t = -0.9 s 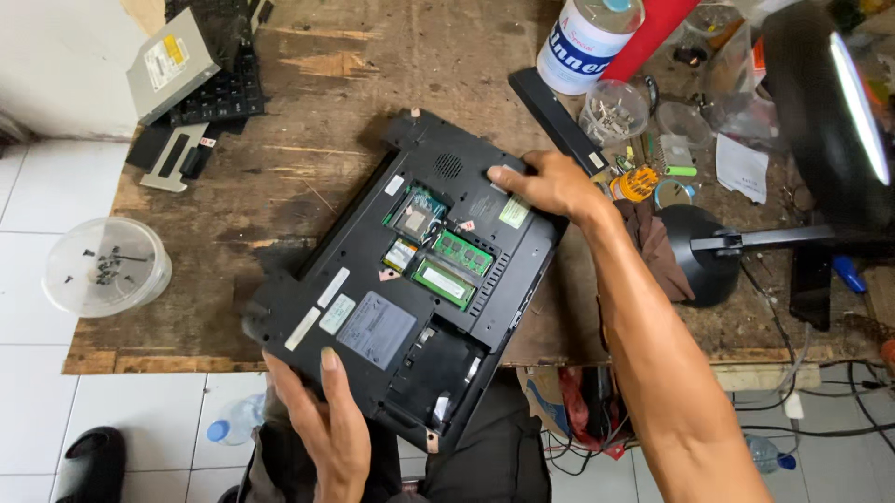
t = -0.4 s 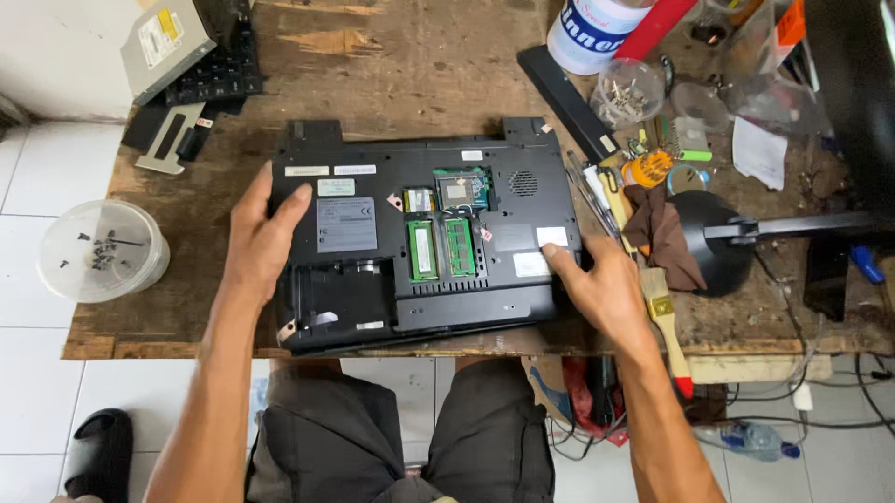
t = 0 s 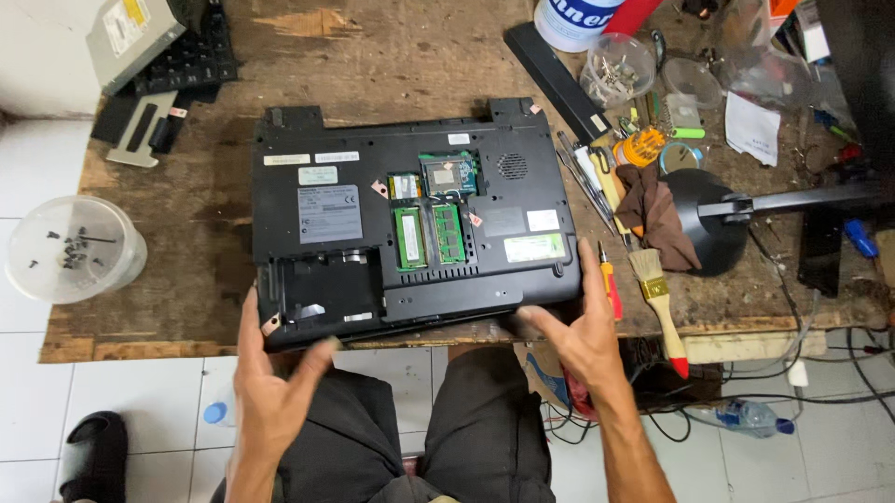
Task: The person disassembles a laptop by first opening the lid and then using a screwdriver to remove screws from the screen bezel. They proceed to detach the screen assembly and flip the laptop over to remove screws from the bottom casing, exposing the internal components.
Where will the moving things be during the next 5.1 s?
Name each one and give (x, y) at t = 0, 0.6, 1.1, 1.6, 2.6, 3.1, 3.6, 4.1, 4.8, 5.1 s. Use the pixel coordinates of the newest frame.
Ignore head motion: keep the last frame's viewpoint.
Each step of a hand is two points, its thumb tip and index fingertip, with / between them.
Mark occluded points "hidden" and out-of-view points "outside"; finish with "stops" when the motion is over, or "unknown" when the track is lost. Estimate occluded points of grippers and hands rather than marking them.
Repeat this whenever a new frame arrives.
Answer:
black laptop: (415, 229) (421, 230) (414, 234) (418, 233) (407, 244) stops
red and yellow screwdriver: (610, 284) hidden hidden hidden (606, 286) (573, 277) (518, 274) (491, 263) stops
left hand: (329, 350)/(250, 286) (315, 338)/(239, 281) (320, 338)/(244, 282) (451, 346)/(436, 259) (463, 352)/(455, 286) (472, 349)/(456, 285) (473, 345)/(455, 287) (435, 316)/(443, 300) (433, 318)/(448, 297) (473, 334)/(454, 291)
right hand: (521, 310)/(584, 242) (558, 299)/(598, 256) (552, 306)/(586, 257) (557, 295)/(578, 260) (597, 305)/(617, 283) (560, 282)/(559, 265) (508, 277)/(515, 261) (478, 266)/(484, 253) (489, 271)/(482, 247) (480, 267)/(474, 248)

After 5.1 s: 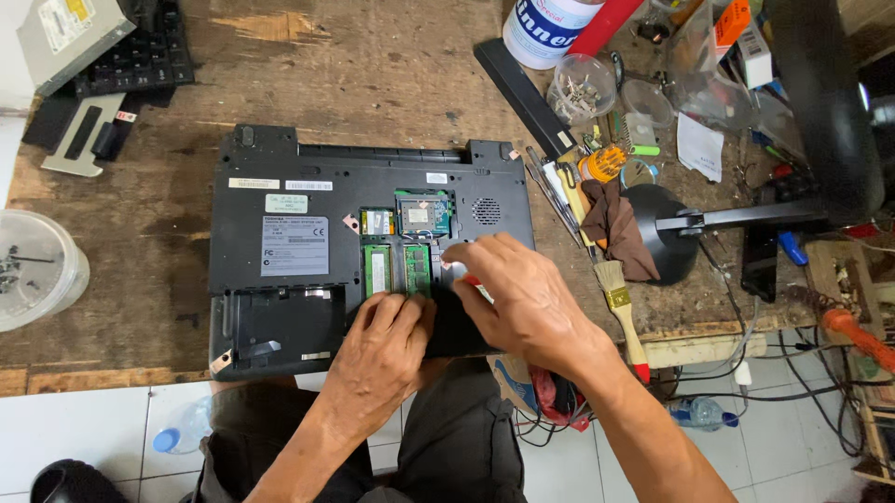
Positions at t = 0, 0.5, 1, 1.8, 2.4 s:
red and yellow screwdriver: (470, 279) (478, 275) (510, 271) (547, 332) (563, 263)
left hand: (449, 348)/(430, 305) (445, 356)/(430, 303) (447, 358)/(432, 300) (367, 369)/(346, 327) (403, 363)/(341, 327)
right hand: (457, 282)/(452, 263) (470, 280)/(466, 258) (502, 276)/(509, 245) (546, 333)/(559, 311) (556, 270)/(568, 237)

